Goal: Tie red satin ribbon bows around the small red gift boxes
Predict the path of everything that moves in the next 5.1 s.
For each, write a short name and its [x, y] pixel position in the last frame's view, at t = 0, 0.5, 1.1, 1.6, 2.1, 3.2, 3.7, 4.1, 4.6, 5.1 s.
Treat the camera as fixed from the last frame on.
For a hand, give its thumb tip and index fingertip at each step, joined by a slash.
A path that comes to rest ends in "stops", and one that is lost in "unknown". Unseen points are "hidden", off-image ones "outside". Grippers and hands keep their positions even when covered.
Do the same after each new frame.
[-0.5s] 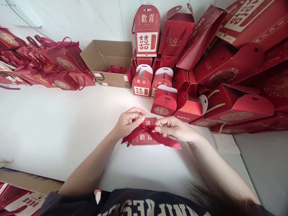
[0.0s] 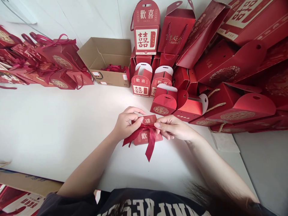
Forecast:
small red gift box: [147, 130] [147, 130] [146, 128] [147, 127] [151, 129] [151, 132] [149, 132] [151, 131] [156, 134] [151, 128]
red satin ribbon: [146, 128] [148, 128] [146, 126] [148, 124] [150, 126] [150, 129] [148, 130] [149, 129] [155, 129] [152, 124]
left hand: [142, 119]/[133, 128] [139, 121]/[133, 128] [140, 113]/[138, 123] [142, 126]/[135, 123] [139, 128]/[143, 131] [145, 131]/[134, 138] [143, 142]/[132, 146] [141, 134]/[133, 142] [142, 126]/[137, 135] [141, 123]/[134, 127]
right hand: [155, 124]/[158, 134] [154, 124]/[159, 133] [155, 123]/[157, 132] [155, 121]/[159, 127] [158, 121]/[168, 127] [155, 122]/[164, 128] [155, 119]/[163, 128] [155, 126]/[160, 129] [158, 121]/[163, 128] [157, 116]/[161, 124]

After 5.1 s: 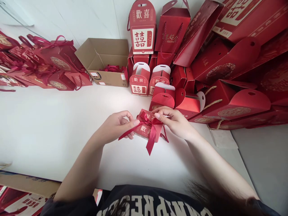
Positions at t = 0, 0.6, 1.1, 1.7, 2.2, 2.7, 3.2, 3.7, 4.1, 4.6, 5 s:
small red gift box: [149, 126] [149, 128] [148, 130] [149, 130] [149, 130] [149, 131] [149, 130] [145, 129] [145, 128] [141, 130] [144, 131]
red satin ribbon: [150, 122] [150, 125] [147, 127] [149, 128] [149, 128] [149, 128] [148, 128] [144, 127] [144, 126] [141, 127] [145, 128]
left hand: [139, 121]/[132, 126] [140, 134]/[126, 136] [139, 126]/[136, 115] [142, 128]/[138, 130] [144, 128]/[135, 135] [142, 130]/[129, 133] [141, 132]/[130, 134] [138, 124]/[130, 131] [140, 123]/[131, 131] [142, 126]/[130, 128] [144, 128]/[129, 128]
right hand: [155, 115]/[159, 122] [156, 122]/[157, 127] [157, 128]/[159, 130] [157, 126]/[161, 130] [157, 126]/[162, 132] [156, 123]/[161, 131] [157, 122]/[163, 131] [161, 112]/[155, 113] [137, 157]/[125, 159] [139, 157]/[128, 156] [139, 164]/[131, 162]

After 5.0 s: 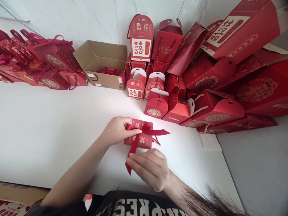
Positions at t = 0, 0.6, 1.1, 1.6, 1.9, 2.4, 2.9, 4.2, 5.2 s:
red satin ribbon: [140, 131] [140, 129] [140, 131] [139, 133] [135, 131] [132, 131] [135, 132] [135, 130] [137, 130]
left hand: [140, 131]/[125, 130] [137, 124]/[126, 130] [140, 131]/[133, 132] [138, 138]/[137, 132] [135, 134]/[126, 131] [139, 135]/[130, 132] [138, 134]/[126, 134] [133, 124]/[118, 128] [132, 121]/[121, 130]
right hand: [134, 166]/[126, 164] [156, 136]/[161, 122] [151, 153]/[146, 155] [155, 129]/[151, 123] [140, 127]/[142, 132] [140, 131]/[144, 134] [143, 126]/[149, 131] [144, 130]/[151, 137] [157, 141]/[161, 145]

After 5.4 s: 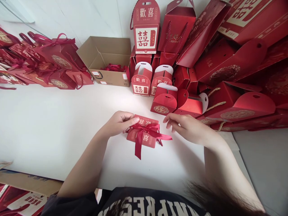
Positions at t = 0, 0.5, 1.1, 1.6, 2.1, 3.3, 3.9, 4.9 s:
small red gift box: [144, 131] [143, 131] [144, 131] [143, 131] [145, 133] [149, 133] [148, 132] [145, 132]
red satin ribbon: [144, 128] [143, 128] [144, 128] [144, 129] [145, 130] [150, 130] [148, 131] [145, 129]
left hand: [139, 119]/[127, 127] [128, 127]/[120, 139] [138, 148]/[138, 154] [132, 142]/[131, 148] [132, 145]/[131, 150] [152, 128]/[149, 129] [150, 130]/[146, 131] [140, 121]/[135, 129]
right hand: [173, 126]/[167, 127] [155, 126]/[157, 126] [153, 123]/[158, 129] [151, 123]/[155, 130] [153, 121]/[157, 130] [153, 120]/[159, 128] stops

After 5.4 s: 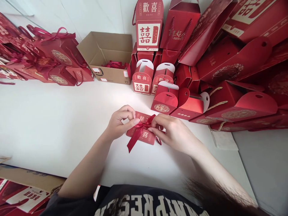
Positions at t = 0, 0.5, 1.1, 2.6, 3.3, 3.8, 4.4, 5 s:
red satin ribbon: [143, 125] [139, 125] [139, 123] [139, 125] [143, 131] [141, 127] [141, 127] [144, 128]
left hand: [139, 119]/[129, 127] [135, 115]/[126, 124] [132, 110]/[133, 120] [132, 110]/[128, 124] [137, 114]/[133, 128] [136, 114]/[130, 126] [136, 113]/[137, 123] [146, 132]/[138, 131]
right hand: [152, 130]/[156, 131] [148, 125]/[159, 137] [154, 128]/[164, 134] [150, 125]/[155, 126] [151, 121]/[154, 129] [150, 124]/[155, 133] [152, 123]/[157, 131] [153, 112]/[148, 122]

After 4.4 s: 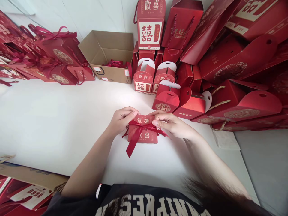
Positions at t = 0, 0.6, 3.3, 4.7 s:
small red gift box: [143, 129] [144, 131] [53, 96] [14, 85]
red satin ribbon: [143, 126] [146, 128] [47, 90] [1, 77]
left hand: [137, 112]/[138, 122] [147, 131]/[139, 130] [75, 99]/[45, 104] [58, 87]/[48, 82]
right hand: [153, 122]/[158, 130] [154, 111]/[149, 121] [155, 130]/[155, 131] [152, 126]/[152, 128]

